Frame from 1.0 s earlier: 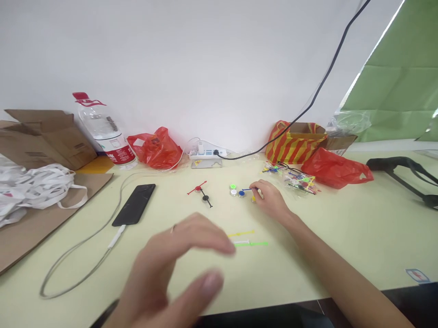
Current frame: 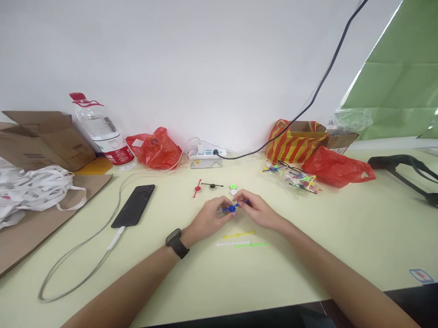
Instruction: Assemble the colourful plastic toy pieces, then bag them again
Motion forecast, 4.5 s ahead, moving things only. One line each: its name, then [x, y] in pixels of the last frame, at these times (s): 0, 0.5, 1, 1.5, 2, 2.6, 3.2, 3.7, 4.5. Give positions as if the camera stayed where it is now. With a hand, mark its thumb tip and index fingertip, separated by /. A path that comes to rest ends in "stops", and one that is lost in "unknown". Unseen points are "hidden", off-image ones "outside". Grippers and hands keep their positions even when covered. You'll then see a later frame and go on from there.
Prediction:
blue plastic stick: [237, 205] [233, 204] [228, 209] [228, 207] [230, 210] [229, 205] [225, 197] [224, 195] [221, 195]
blue plastic disc: [231, 209] [227, 206] [227, 208] [227, 208] [230, 207] [227, 202] [224, 197] [222, 195] [220, 195]
left hand: [236, 213]/[236, 209] [234, 211]/[234, 204] [233, 211]/[233, 206] [230, 210]/[231, 207] [229, 209]/[230, 206] [229, 206]/[227, 200] [224, 198]/[223, 194] [221, 194]/[222, 192] [219, 193]/[223, 195]
right hand: [240, 204]/[235, 204] [238, 206]/[233, 206] [235, 207]/[231, 208] [235, 210]/[233, 212] [237, 201]/[233, 198] [245, 191]/[257, 217] [234, 217]/[244, 223] [238, 239]/[239, 237] [231, 242]/[232, 242]

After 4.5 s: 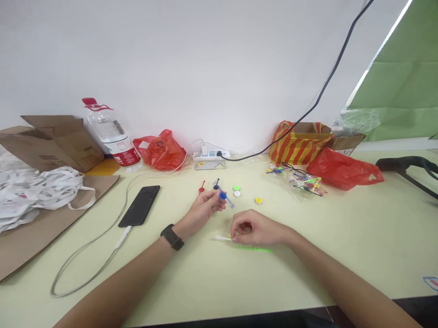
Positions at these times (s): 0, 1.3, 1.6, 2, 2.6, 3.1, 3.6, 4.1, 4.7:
white plastic stick: [231, 240] [243, 205] [251, 200] [253, 206] [250, 202] [253, 200] [256, 200] [254, 205] [253, 202]
left hand: [222, 194]/[226, 196] [226, 198]/[228, 195] stops
right hand: [235, 243]/[235, 243] [247, 206]/[246, 207] [244, 199]/[241, 198] [250, 208]/[251, 220] [243, 206]/[230, 200] [247, 208]/[237, 206] [245, 202]/[233, 195] [242, 208]/[229, 200] [247, 211]/[239, 209]

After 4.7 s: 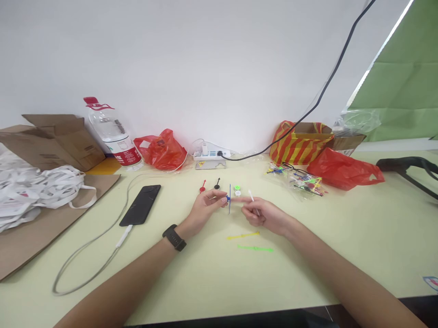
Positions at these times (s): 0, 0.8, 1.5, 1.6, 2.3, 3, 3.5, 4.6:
blue plastic stick: [230, 200] [225, 195] [222, 194] [222, 194] [224, 194] [224, 195] [216, 198] [207, 199]
blue plastic disc: [229, 199] [224, 195] [222, 193] [222, 193] [223, 196] [223, 198] [214, 199] hidden
white plastic stick: [254, 201] [261, 196] [254, 189] [255, 189] [257, 188] [249, 190] [246, 196] [238, 206]
white plastic disc: [237, 193] [237, 193] [237, 193] [237, 193] [237, 193] [237, 193] [234, 200] [230, 205]
left hand: [227, 200]/[227, 196] [223, 195]/[224, 191] [211, 184]/[222, 189] [206, 181]/[222, 189] [222, 196]/[222, 193] [227, 200]/[224, 198] [221, 201]/[223, 197] [236, 210]/[235, 206]
right hand: [248, 211]/[239, 208] [254, 190]/[257, 196] [252, 186]/[250, 192] [253, 186]/[251, 191] [255, 190]/[252, 190] [252, 188]/[248, 189] [252, 195]/[251, 201] [238, 208]/[234, 207]

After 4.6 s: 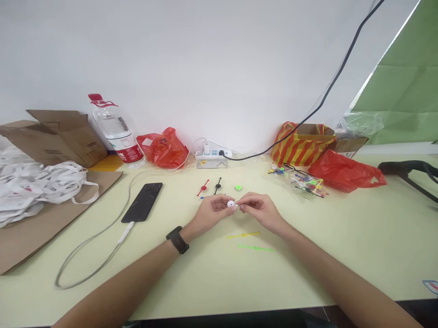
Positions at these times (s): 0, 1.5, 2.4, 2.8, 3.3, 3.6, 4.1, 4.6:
white plastic stick: [240, 205] [235, 209] [234, 210] [232, 212] [234, 203] stops
left hand: [237, 209]/[236, 205] [234, 213]/[238, 208] [236, 214]/[237, 213] [236, 209]/[236, 209] [233, 204]/[232, 200] [232, 202]/[231, 196] stops
right hand: [239, 208]/[235, 206] [242, 213]/[239, 219] [241, 212]/[238, 218] [240, 205]/[238, 209] [248, 194]/[249, 177] [253, 191]/[266, 217] [252, 189]/[252, 208] [248, 193]/[238, 202]

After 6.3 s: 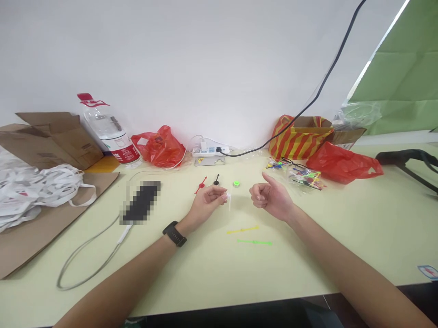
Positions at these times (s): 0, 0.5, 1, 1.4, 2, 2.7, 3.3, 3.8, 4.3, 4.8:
white plastic stick: [229, 198] [218, 187] [228, 195] [229, 196] [229, 196] [226, 190] [224, 189] [222, 186] stops
white plastic disc: [229, 195] [217, 186] [226, 194] [228, 195] [229, 195] [225, 189] [224, 188] [221, 185] stops
yellow plastic stick: [243, 231] [243, 231] [243, 231] [243, 231] [243, 231] [243, 231] [241, 223] [257, 190] [267, 179] [269, 180]
left hand: [230, 196]/[228, 193] [217, 187]/[219, 185] [224, 192]/[228, 193] [227, 195]/[229, 193] [228, 196]/[228, 193] [223, 191]/[224, 186] [221, 190]/[223, 184] [205, 176]/[219, 182] [208, 177]/[218, 183] [208, 178]/[219, 183]
right hand: [261, 175]/[263, 199] [247, 192]/[248, 204] [246, 195]/[236, 197] [243, 199]/[233, 200] [244, 190]/[238, 187] [244, 228]/[245, 225] [245, 225]/[245, 226] [258, 194]/[251, 190] [264, 176]/[265, 177] [268, 181]/[270, 182]

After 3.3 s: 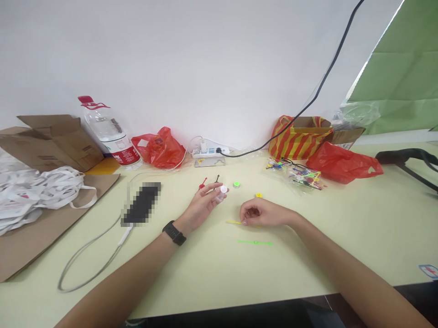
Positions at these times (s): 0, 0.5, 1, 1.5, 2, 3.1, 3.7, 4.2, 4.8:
white plastic disc: [224, 189] [221, 186] [221, 186] [221, 187] [222, 187] [220, 188] [219, 197] [216, 193] [216, 193]
yellow plastic stick: [241, 223] [257, 190] [266, 179] [268, 181] [268, 185] [251, 197] [253, 193] [250, 198] [242, 190]
yellow plastic disc: [259, 196] [259, 196] [259, 196] [259, 196] [259, 196] [247, 199] [248, 199] [225, 227] [226, 207]
left hand: [221, 190]/[222, 185] [204, 177]/[219, 183] [208, 178]/[218, 184] [208, 179]/[219, 184] [208, 179]/[219, 184] [218, 186]/[221, 186] [223, 200]/[225, 195] [240, 233]/[236, 222] [238, 214]/[229, 209]
right hand: [245, 225]/[245, 226] [258, 195]/[251, 191] [263, 176]/[264, 177] [267, 182]/[269, 182] [268, 185]/[269, 187] [253, 199]/[252, 198] [249, 195]/[248, 197] [246, 192]/[245, 195] [245, 192]/[245, 195]

